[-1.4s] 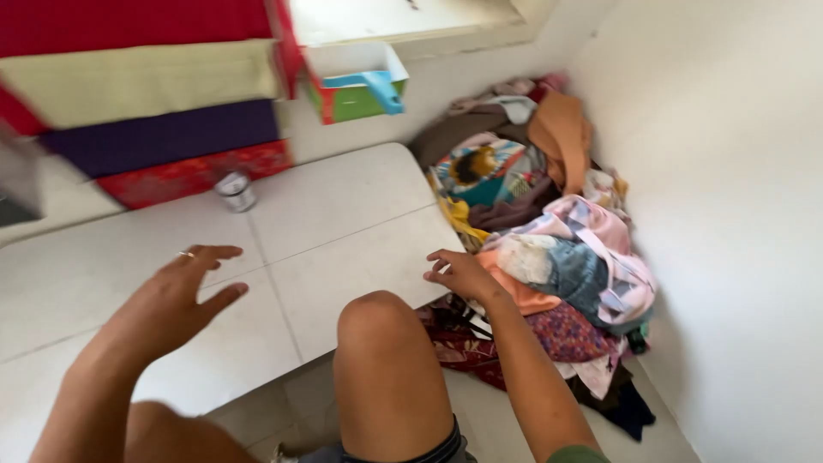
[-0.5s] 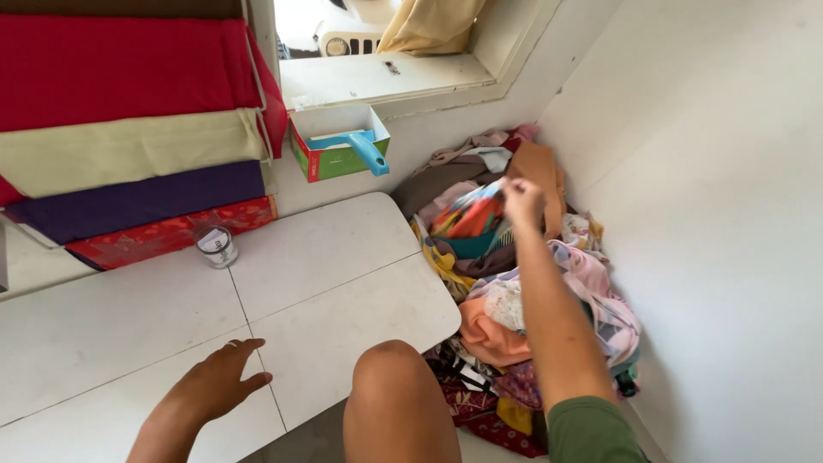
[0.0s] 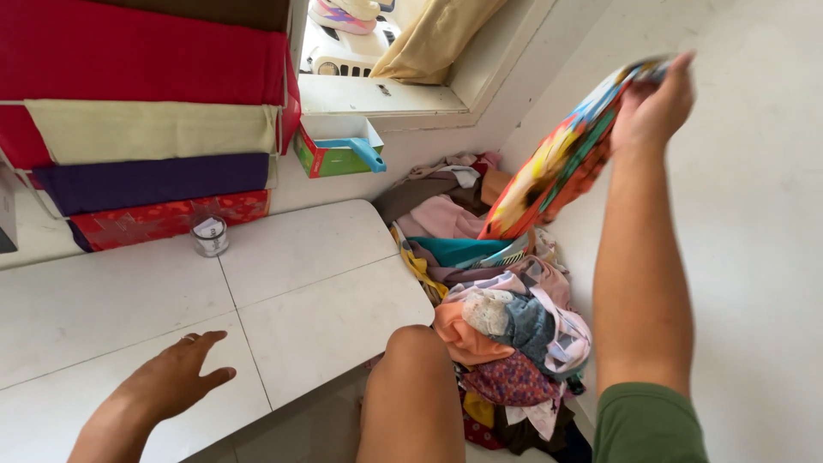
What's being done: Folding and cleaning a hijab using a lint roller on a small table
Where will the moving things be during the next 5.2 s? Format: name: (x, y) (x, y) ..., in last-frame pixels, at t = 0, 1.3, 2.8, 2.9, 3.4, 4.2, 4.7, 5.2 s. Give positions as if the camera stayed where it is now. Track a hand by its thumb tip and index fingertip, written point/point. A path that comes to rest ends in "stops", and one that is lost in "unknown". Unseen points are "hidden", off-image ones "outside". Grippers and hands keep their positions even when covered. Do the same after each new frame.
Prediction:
orange floral hijab: (561, 159) (60, 349) (265, 331) (266, 322) (243, 325) (223, 348) (244, 338) (231, 333)
left hand: (230, 369)/(221, 335) outside (175, 271)/(174, 256) (158, 276)/(154, 260) (87, 279)/(76, 279) (73, 297)/(73, 289) (152, 292)/(154, 280) (28, 317)/(28, 294)
right hand: (690, 54)/(670, 71) (255, 346)/(244, 322) (264, 303)/(243, 250) (269, 292)/(253, 262) (245, 282)/(238, 270) (264, 335)/(242, 277) (223, 283)/(201, 284) (253, 270)/(246, 262)

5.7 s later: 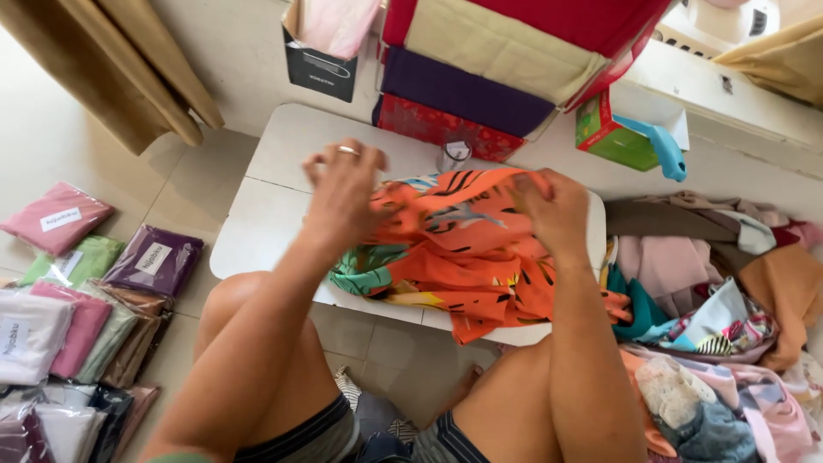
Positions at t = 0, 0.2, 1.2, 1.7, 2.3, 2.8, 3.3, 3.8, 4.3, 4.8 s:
orange floral hijab: (457, 251) (439, 241) (441, 257) (441, 255) (445, 266) (396, 241) (412, 267) (420, 278) (423, 269) (428, 284)
left hand: (391, 218)/(383, 171) (468, 286)/(460, 272) (418, 231)/(425, 235) (438, 222)/(445, 213) (441, 223)/(452, 229) (246, 104)/(255, 111) (299, 224)/(291, 190) (430, 249)/(433, 237) (424, 194)/(425, 174) (467, 260)/(473, 262)
right hand: (518, 183)/(521, 194) (481, 179)/(481, 188) (472, 185)/(475, 191) (493, 196)/(486, 187) (448, 190)/(442, 183) (449, 245)/(485, 237) (464, 244)/(469, 237) (471, 256)/(455, 249) (479, 261)/(471, 250) (487, 249)/(491, 187)

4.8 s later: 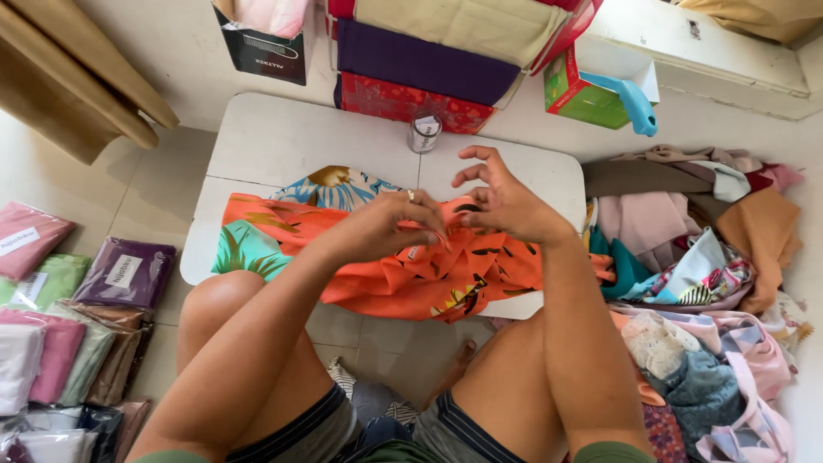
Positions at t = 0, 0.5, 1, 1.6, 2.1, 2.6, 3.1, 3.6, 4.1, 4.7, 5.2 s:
orange floral hijab: (405, 264) (407, 261) (407, 265) (402, 263) (397, 262) (407, 257) (396, 210) (395, 253) (407, 247) (409, 248) (390, 241)
left hand: (441, 236)/(447, 237) (446, 211)/(450, 206) (443, 216)/(448, 211) (429, 195)/(422, 161) (423, 201)/(419, 172) (414, 233)/(401, 212) (205, 122)/(129, 63) (408, 211)/(360, 129) (405, 196)/(397, 196) (392, 166)/(399, 166) (298, 123)/(304, 132)
right hand: (462, 222)/(461, 157) (450, 196)/(462, 141) (456, 189)/(462, 154) (430, 207)/(443, 142) (423, 189)/(422, 176) (562, 144)/(562, 143) (642, 141)/(642, 139) (428, 185)/(426, 175) (406, 180)/(419, 142) (402, 205)/(408, 160) (400, 225)/(404, 210)

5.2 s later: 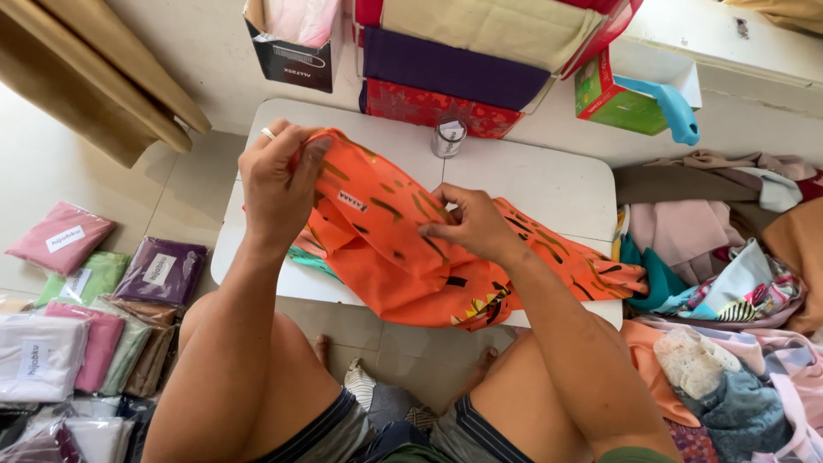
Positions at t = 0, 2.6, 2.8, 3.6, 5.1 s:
orange floral hijab: (411, 251) (363, 242) (380, 254) (405, 252) (376, 219)
right hand: (422, 233)/(427, 218) (488, 248)/(495, 247) (486, 227)/(487, 222) (473, 245)/(486, 254) (545, 234)/(557, 239)

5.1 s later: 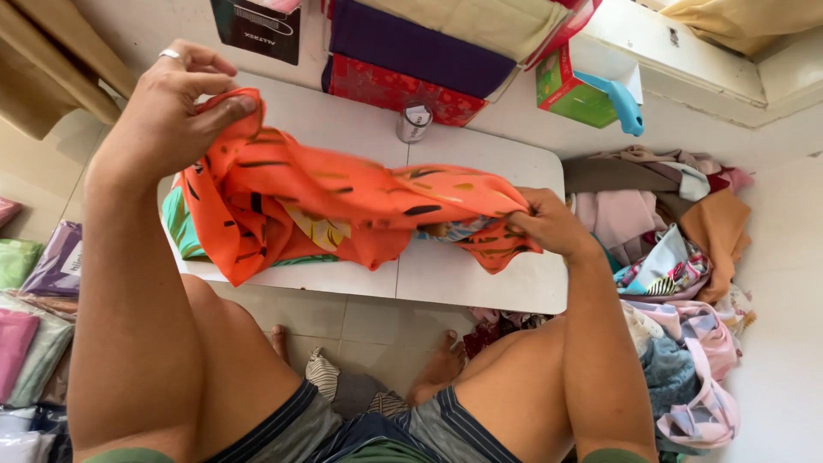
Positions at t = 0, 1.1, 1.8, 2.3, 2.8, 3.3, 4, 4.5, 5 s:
orange floral hijab: (345, 203) (326, 211) (324, 211) (319, 211) (318, 209) (322, 211) stops
left hand: (257, 105)/(234, 127) (440, 202)/(430, 221) (439, 209)/(426, 229) (440, 180)/(430, 203) (436, 165)/(432, 189) (425, 183)/(424, 192) (452, 222)/(453, 223) (453, 215)/(455, 214) (438, 202)/(441, 205)
right hand: (509, 220)/(520, 224) (490, 220)/(464, 179) (485, 199)/(481, 164) (462, 216)/(457, 189) (460, 193)/(451, 175) (479, 187)/(480, 170) (478, 185)/(480, 167) (461, 185)/(466, 187) (475, 190)/(479, 192)

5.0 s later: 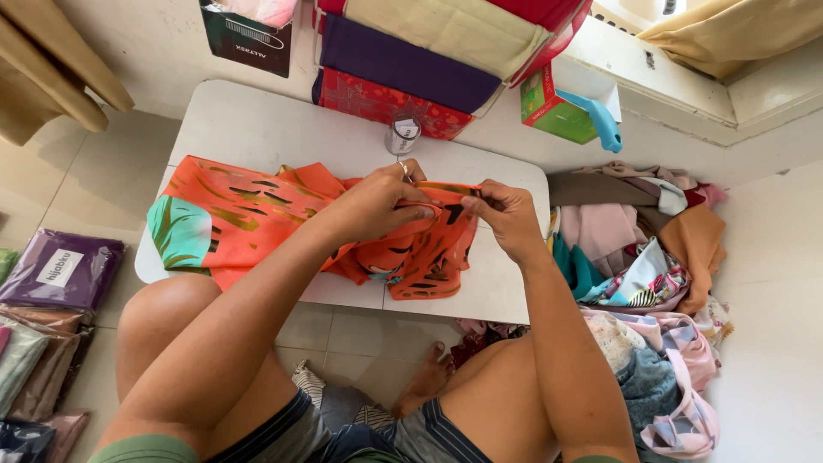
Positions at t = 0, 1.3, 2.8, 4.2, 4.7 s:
orange floral hijab: (315, 219) (361, 202) (357, 239) (276, 204) (359, 123)
left hand: (425, 212)/(428, 215) outside (396, 229)/(394, 226) outside outside
right hand: (461, 201)/(465, 204) (738, 233)/(723, 228) (395, 211)/(397, 224) (466, 206)/(509, 206) (652, 228)/(684, 185)

